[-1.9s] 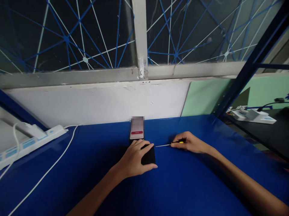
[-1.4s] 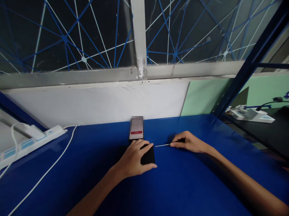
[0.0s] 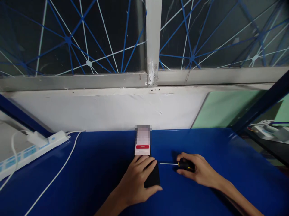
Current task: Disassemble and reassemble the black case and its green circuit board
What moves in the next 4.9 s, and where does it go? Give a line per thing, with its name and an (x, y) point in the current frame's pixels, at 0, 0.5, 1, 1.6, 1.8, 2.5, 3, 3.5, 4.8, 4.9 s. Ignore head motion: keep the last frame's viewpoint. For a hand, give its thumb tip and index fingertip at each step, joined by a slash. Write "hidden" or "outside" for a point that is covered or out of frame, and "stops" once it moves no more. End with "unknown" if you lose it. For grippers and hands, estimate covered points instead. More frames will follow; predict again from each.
black and yellow screwdriver: (180, 164) (178, 161) (179, 163) (181, 165) (182, 165) (190, 169) (188, 175) stops
left hand: (161, 190)/(159, 163) (162, 190)/(160, 163) (162, 187)/(161, 162) (162, 188)/(161, 163) (163, 188)/(161, 162) (163, 188)/(162, 163) (168, 184)/(168, 183) (166, 181)/(168, 183) (165, 178)/(168, 181) (165, 178)/(168, 181)
right hand: (179, 171)/(179, 165) (179, 164)/(177, 164) (180, 166)/(180, 164) (178, 163)/(184, 174) (179, 165)/(186, 174) (187, 168)/(201, 177) (183, 174)/(194, 183) (184, 172)/(193, 180) (184, 173)/(190, 176) (184, 173)/(189, 176)

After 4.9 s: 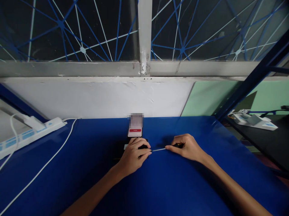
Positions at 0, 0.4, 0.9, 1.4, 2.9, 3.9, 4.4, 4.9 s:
left hand: (151, 151)/(153, 153) (151, 151)/(153, 154) (147, 161)/(150, 141) (146, 153)/(149, 135) (148, 158)/(151, 143) stops
right hand: (167, 147)/(172, 151) (167, 149)/(171, 147) (165, 148)/(171, 149) (167, 146)/(172, 148) (169, 158)/(170, 151) stops

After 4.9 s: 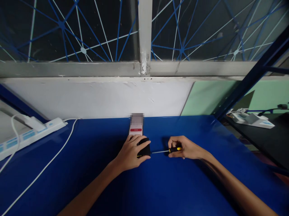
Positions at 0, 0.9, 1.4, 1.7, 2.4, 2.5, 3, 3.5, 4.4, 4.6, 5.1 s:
black and yellow screwdriver: (170, 150) (169, 149) (169, 150) (168, 152) (170, 140) (170, 140) (170, 140) (170, 140) (171, 140) (171, 140) (171, 145)
left hand: (149, 156)/(152, 142) (149, 156)/(152, 142) (149, 156)/(152, 142) (148, 156)/(151, 141) (150, 156)/(150, 134) (150, 156)/(151, 135) (151, 156)/(151, 135) (150, 157)/(151, 135) (151, 158)/(152, 136) (151, 159)/(152, 136) (150, 163)/(153, 141)
right hand: (169, 157)/(169, 150) (168, 155)/(170, 151) (168, 153)/(172, 155) (167, 152)/(174, 159) (168, 141)/(168, 145) (168, 141)/(168, 144) (168, 142)/(168, 144) (168, 142)/(169, 145) (169, 144)/(169, 143) (168, 144)/(169, 142) (168, 144)/(174, 153)

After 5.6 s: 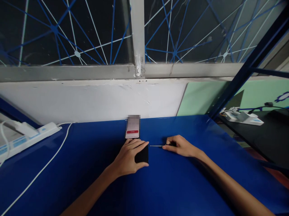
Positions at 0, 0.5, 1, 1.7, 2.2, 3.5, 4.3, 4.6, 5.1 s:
right hand: (163, 147)/(172, 150) (163, 144)/(170, 151) (163, 149)/(168, 145) (164, 148)/(170, 147) (164, 142)/(166, 145) (165, 144)/(166, 143) (165, 145)/(167, 143) (166, 147)/(168, 144) (165, 148)/(170, 145)

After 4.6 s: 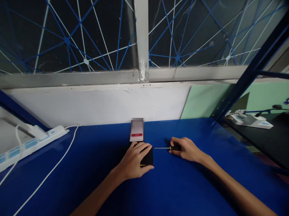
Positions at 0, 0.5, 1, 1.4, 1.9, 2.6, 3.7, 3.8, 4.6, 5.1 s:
black and yellow screwdriver: (171, 148) (171, 148) (172, 147) (173, 147) (174, 147) (173, 151) (169, 154) stops
left hand: (153, 167)/(155, 147) (153, 167)/(155, 147) (154, 169)/(159, 150) (158, 173)/(160, 150) (158, 173)/(161, 151) (154, 161)/(153, 142) (153, 158)/(152, 142) (153, 159)/(153, 142) stops
right hand: (171, 151)/(173, 148) (170, 152)/(175, 148) (171, 151)/(174, 147) (172, 150)/(177, 147) (173, 151)/(178, 148) (171, 154)/(180, 158) (167, 157)/(178, 160) (167, 156)/(178, 161) (167, 155)/(175, 161) (167, 160)/(171, 159)

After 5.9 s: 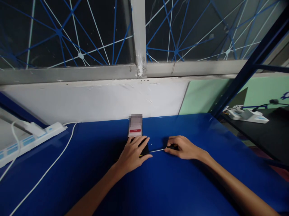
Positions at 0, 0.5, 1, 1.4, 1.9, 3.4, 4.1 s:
black and yellow screwdriver: (167, 148) (167, 149) (167, 150) (167, 148) (167, 148) (168, 149) (175, 139)
left hand: (151, 155)/(151, 139) (152, 155)/(152, 139) (151, 155)/(152, 140) (151, 155)/(153, 141) (151, 154)/(153, 141) (148, 154)/(151, 154) (151, 145)/(154, 141)
right hand: (166, 150)/(169, 150) (165, 148)/(171, 151) (166, 155)/(170, 149) (167, 152)/(171, 151) (167, 149)/(170, 150) (168, 154)/(171, 149) (174, 144)/(179, 140)

